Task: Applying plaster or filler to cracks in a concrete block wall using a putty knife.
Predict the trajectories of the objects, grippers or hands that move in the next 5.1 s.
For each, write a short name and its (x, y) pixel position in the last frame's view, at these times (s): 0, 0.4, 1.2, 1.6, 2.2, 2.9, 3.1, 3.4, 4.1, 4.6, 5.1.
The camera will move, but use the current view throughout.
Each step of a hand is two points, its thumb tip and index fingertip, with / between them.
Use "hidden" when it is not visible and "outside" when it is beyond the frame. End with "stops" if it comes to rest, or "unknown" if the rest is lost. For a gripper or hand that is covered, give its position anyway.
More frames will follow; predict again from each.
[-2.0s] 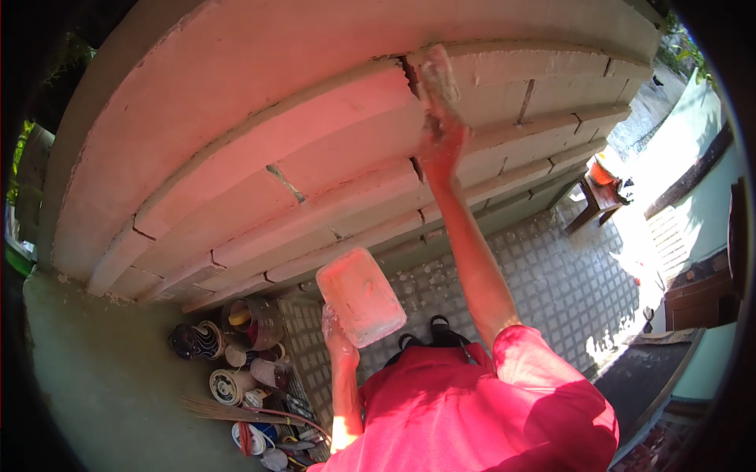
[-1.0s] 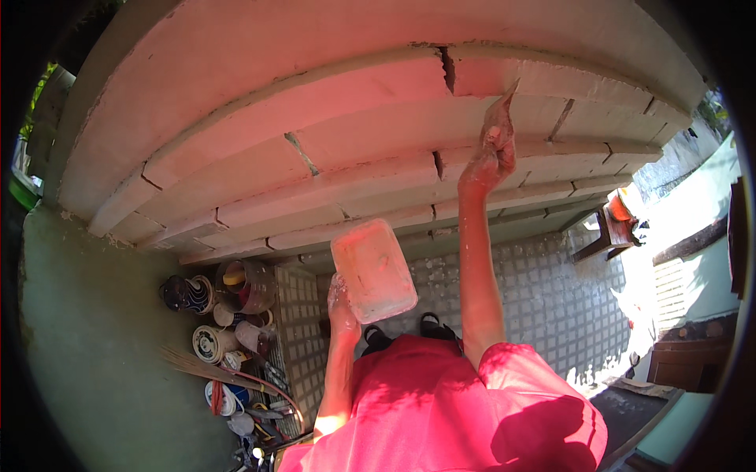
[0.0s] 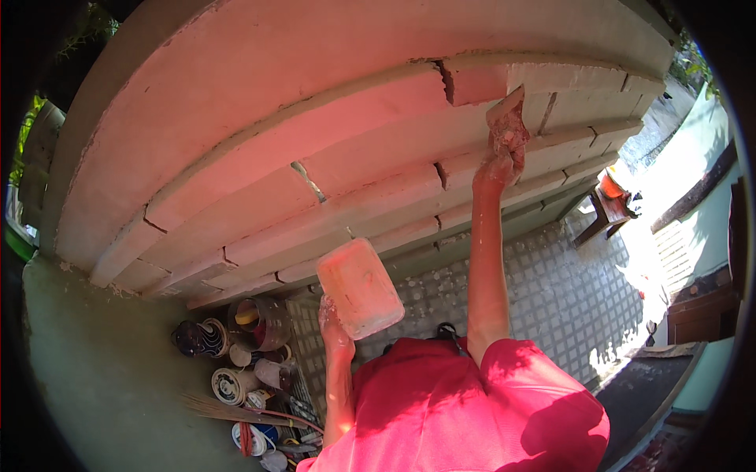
rectangular plastic plaster tub: (360, 289) (353, 291) (352, 288) (355, 284) (352, 282) (366, 269) (360, 279) (355, 289) (337, 304) (327, 314) (328, 320)
wide red putty knife: (508, 116) (489, 130) (476, 111) (497, 109) (452, 133) (411, 219) (377, 254) (367, 265) (360, 282) (341, 299) (340, 307)
left hand: (323, 303)/(331, 290) (318, 305)/(325, 294) (318, 299)/(326, 287) (318, 295)/(325, 285) (317, 295)/(324, 283) (330, 279)/(336, 270) (330, 286)/(336, 275) (328, 296)/(335, 282) (317, 315)/(316, 299) (308, 323)/(307, 309) (311, 328)/(310, 314)
right hand: (503, 137)/(508, 129) (488, 161)/(500, 146) (467, 136)/(473, 114) (483, 140)/(491, 114) (450, 159)/(452, 133) (426, 217)/(428, 200) (384, 251)/(388, 232) (373, 253)/(376, 233) (366, 278)/(368, 247) (344, 298)/(346, 268) (342, 303)/(345, 275)

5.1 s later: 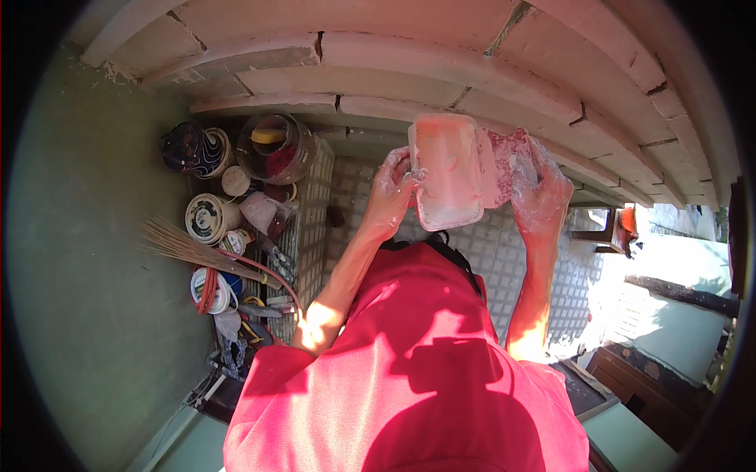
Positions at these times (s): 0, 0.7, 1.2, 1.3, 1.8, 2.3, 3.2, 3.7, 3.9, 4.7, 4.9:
rectangular plastic plaster tub: (446, 172) (459, 174) (460, 159) (457, 166) (458, 157) (456, 152) (461, 138) (483, 121) (485, 115) (469, 128) (469, 128)
wide red putty knife: (503, 168) (476, 175) (468, 167) (467, 168) (466, 158) (485, 153) (515, 131) (564, 82) (580, 65) (624, 56) (612, 52)
left hand: (421, 173)/(420, 155) (437, 171)/(434, 156) (438, 160)/(434, 143) (436, 166)/(433, 151) (433, 153)/(433, 142) (424, 144)/(428, 132) (426, 131)/(433, 126) (443, 112)/(449, 106) (447, 108)/(451, 101) (433, 119)/(435, 116) (432, 120)/(434, 116)
right hand: (517, 166)/(526, 141) (493, 178)/(501, 150) (480, 171)/(488, 141) (478, 168)/(486, 141) (478, 154)/(485, 138) (507, 155)/(512, 142) (539, 144)/(550, 127) (581, 106)/(597, 95) (591, 88)/(610, 81) (622, 71)/(638, 69) (600, 62)/(616, 52)

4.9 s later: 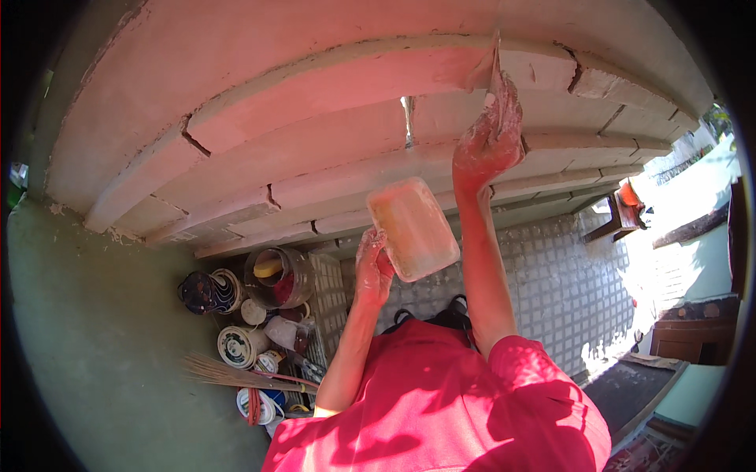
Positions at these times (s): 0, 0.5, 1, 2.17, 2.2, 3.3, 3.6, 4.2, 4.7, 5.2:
rectangular plastic plaster tub: (413, 229) (381, 239) (371, 246) (381, 249) (379, 249) (387, 242) (395, 246) (394, 250) (397, 258) (414, 258)
wide red putty knife: (501, 88) (436, 73) (405, 99) (523, 76) (507, 76) (529, 79) (556, 84) (547, 94) (570, 91) (545, 84)
left hand: (378, 237)/(381, 231) (356, 250)/(358, 244) (348, 256)/(349, 249) (345, 261)/(349, 252) (346, 260)/(350, 251) (352, 255)/(357, 241) (360, 255)/(365, 242) (358, 260)/(364, 248) (360, 267)/(364, 254) (383, 271)/(385, 255)
right hand: (493, 109)/(504, 86) (408, 111)/(420, 70) (402, 148)/(415, 102) (501, 104)/(512, 72) (486, 103)/(494, 69) (522, 120)/(526, 89) (547, 126)/(553, 96) (545, 132)/(547, 101) (559, 126)/(568, 102) (530, 116)/(538, 84)

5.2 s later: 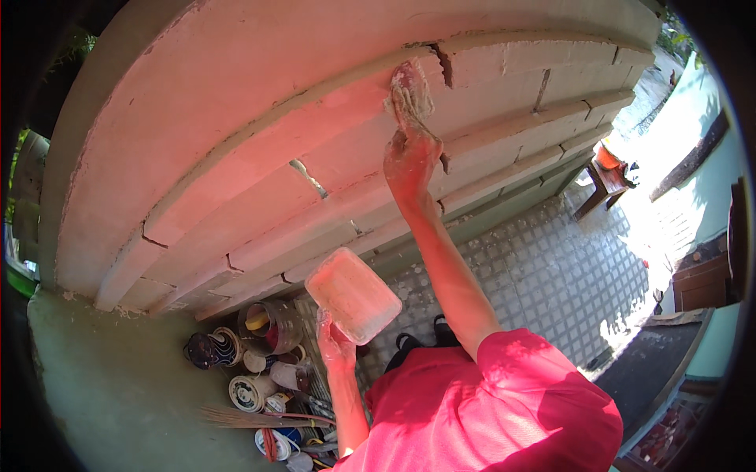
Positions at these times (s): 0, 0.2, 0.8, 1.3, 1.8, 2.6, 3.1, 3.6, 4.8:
rectangular plastic plaster tub: (353, 296) (356, 296) (363, 296) (348, 299) (331, 300) (317, 306) stops
wide red putty knife: (411, 93) (420, 96) (434, 83) (377, 108) (378, 95) (370, 96) (364, 114) (362, 103) (394, 111)
left hand: (325, 314)/(327, 299) (328, 317)/(331, 302) (335, 318)/(338, 301) (321, 320)/(324, 304) (304, 321)/(309, 305) (290, 325)/(296, 307) stops
right hand: (408, 133)/(402, 98) (417, 142)/(416, 101) (432, 125)/(422, 92) (381, 151)/(366, 116) (387, 117)/(388, 95) (365, 141)/(363, 104) (359, 167)/(358, 126) (369, 149)/(358, 109) (407, 153)/(396, 122)

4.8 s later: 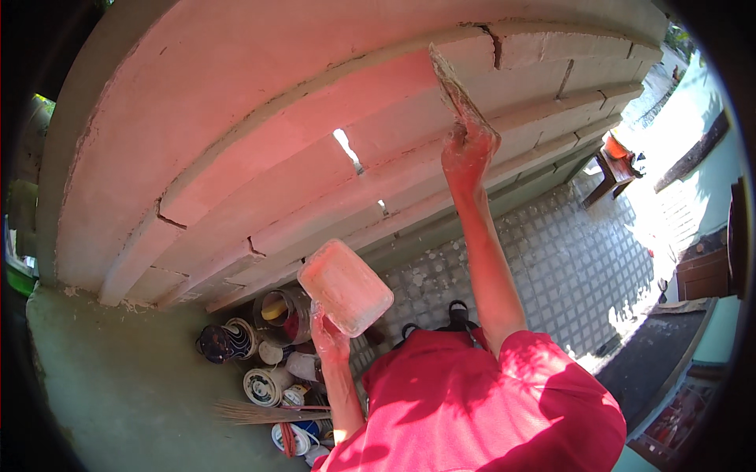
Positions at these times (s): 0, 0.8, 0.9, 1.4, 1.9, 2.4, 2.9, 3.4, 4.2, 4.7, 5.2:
rectangular plastic plaster tub: (345, 288) (344, 276) (345, 278) (351, 268) (347, 275) (337, 292) (328, 300) (326, 300) (323, 303) (317, 307) (316, 308)
wide red putty knife: (451, 85) (449, 84) (449, 85) (465, 77) (392, 97) (289, 131) (288, 135) (307, 136) (445, 86) (316, 137) (303, 151)
left hand: (317, 307)/(323, 290) (316, 294)/(322, 278) (317, 296)/(322, 279) (320, 286)/(326, 270) (319, 294)/(324, 277) (309, 311)/(315, 295) (299, 319)/(308, 302) (298, 316)/(303, 300) (295, 321)/(301, 304) (291, 325)/(297, 309) (289, 327)/(295, 310)
right hand: (462, 127)/(455, 96) (458, 126)/(450, 97) (463, 127)/(453, 97) (476, 123)/(469, 94) (405, 139)/(394, 104) (306, 177)/(278, 135) (336, 157)/(312, 127) (332, 171)/(308, 138) (438, 110)/(438, 88) (334, 180)/(319, 151) (316, 189)/(294, 160)

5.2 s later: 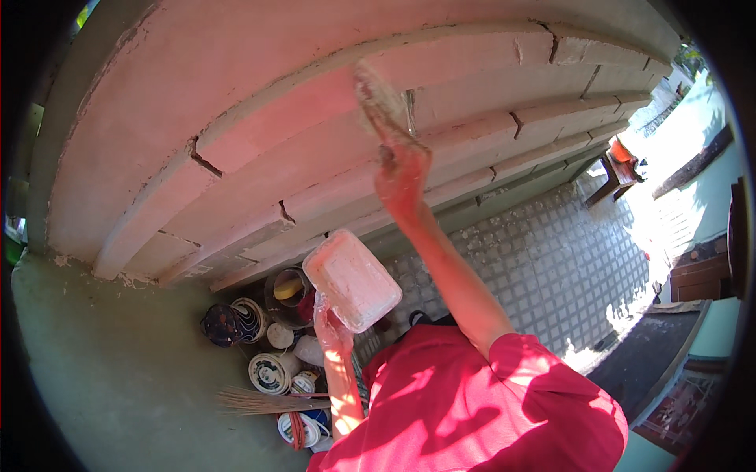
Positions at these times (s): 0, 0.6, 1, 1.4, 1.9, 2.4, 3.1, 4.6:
rectangular plastic plaster tub: (352, 281) (350, 292) (351, 294) (349, 300) (341, 307) (336, 295) (335, 289) (314, 300)
wide red putty knife: (380, 101) (303, 103) (403, 74) (328, 110) (235, 169) (264, 140) hidden (261, 128)
left hand: (323, 301)/(327, 283) (325, 309)/(328, 291) (323, 318)/(326, 297) (324, 326)/(324, 309) (320, 322)/(319, 306) (315, 314)/(314, 300) (308, 316)/(311, 301) (291, 321)/(292, 307)
right hand: (386, 144)/(373, 108) (305, 155)/(294, 114) (382, 123)/(371, 104) (339, 138)/(328, 103) (254, 190)/(234, 163) (290, 184)/(268, 150) (297, 177)/(296, 173) (271, 166)/(257, 128)

